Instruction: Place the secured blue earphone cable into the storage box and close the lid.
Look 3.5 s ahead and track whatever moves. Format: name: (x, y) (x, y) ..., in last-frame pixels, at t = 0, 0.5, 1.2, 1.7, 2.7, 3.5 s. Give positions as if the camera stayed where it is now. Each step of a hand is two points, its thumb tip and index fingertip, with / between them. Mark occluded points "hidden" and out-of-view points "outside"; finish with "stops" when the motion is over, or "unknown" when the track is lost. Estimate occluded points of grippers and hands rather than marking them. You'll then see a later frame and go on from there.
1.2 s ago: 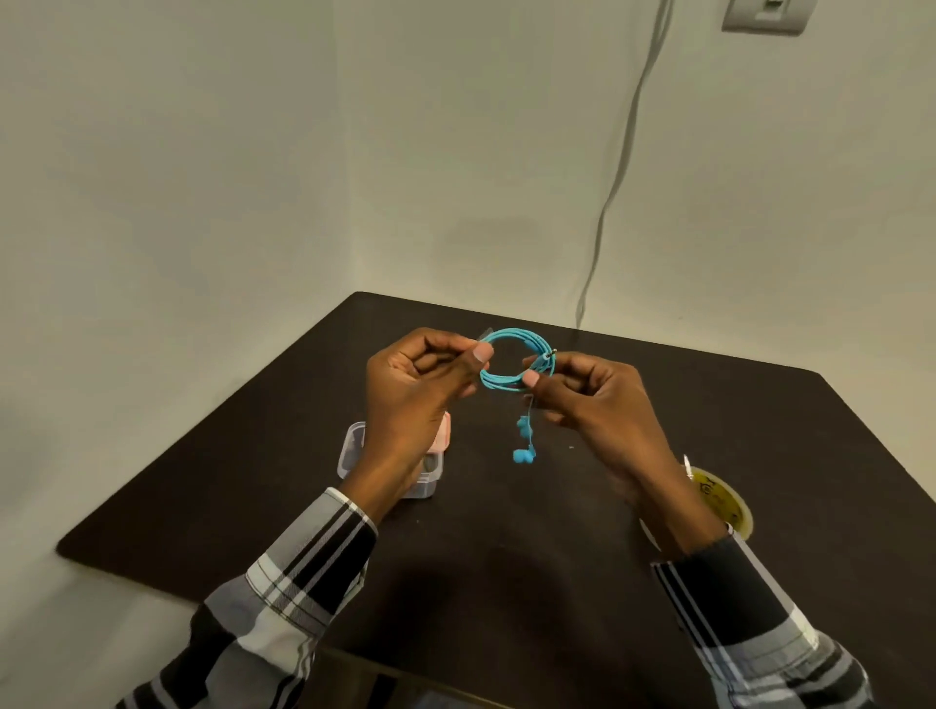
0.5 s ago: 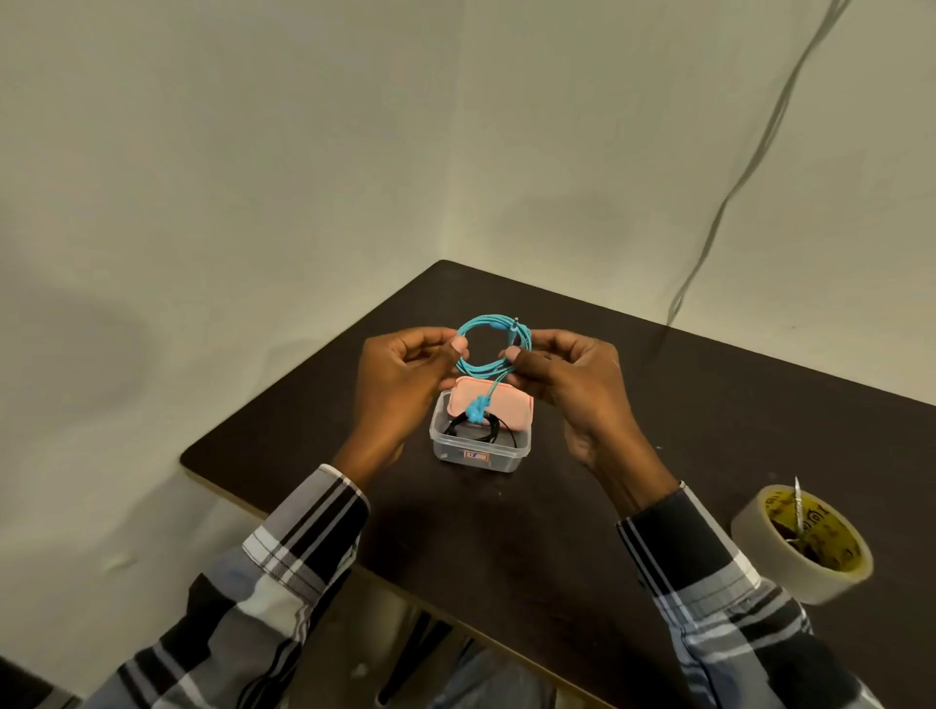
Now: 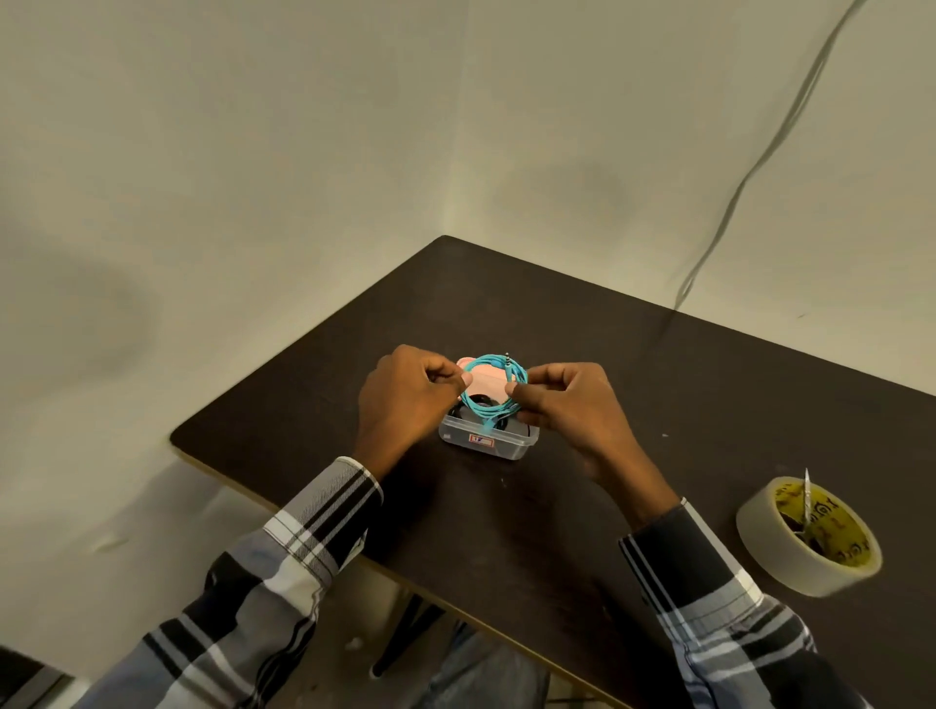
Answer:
coiled blue earphone cable: (493, 387) (492, 415) (495, 419) (495, 419) hidden hidden
pink plastic box lid: (488, 383) (488, 383) (488, 383) (507, 357) (488, 401) (485, 400)
left hand: (470, 369)/(463, 368) (468, 390)/(451, 385) (457, 353)/(454, 364) (457, 323)/(466, 328) (442, 395)/(452, 371) (482, 395)/(473, 361)
right hand: (512, 384)/(513, 380) (516, 390)/(516, 390) (549, 389)/(547, 396) (546, 374)/(543, 369) (539, 421)/(546, 401) (538, 414)/(549, 386)

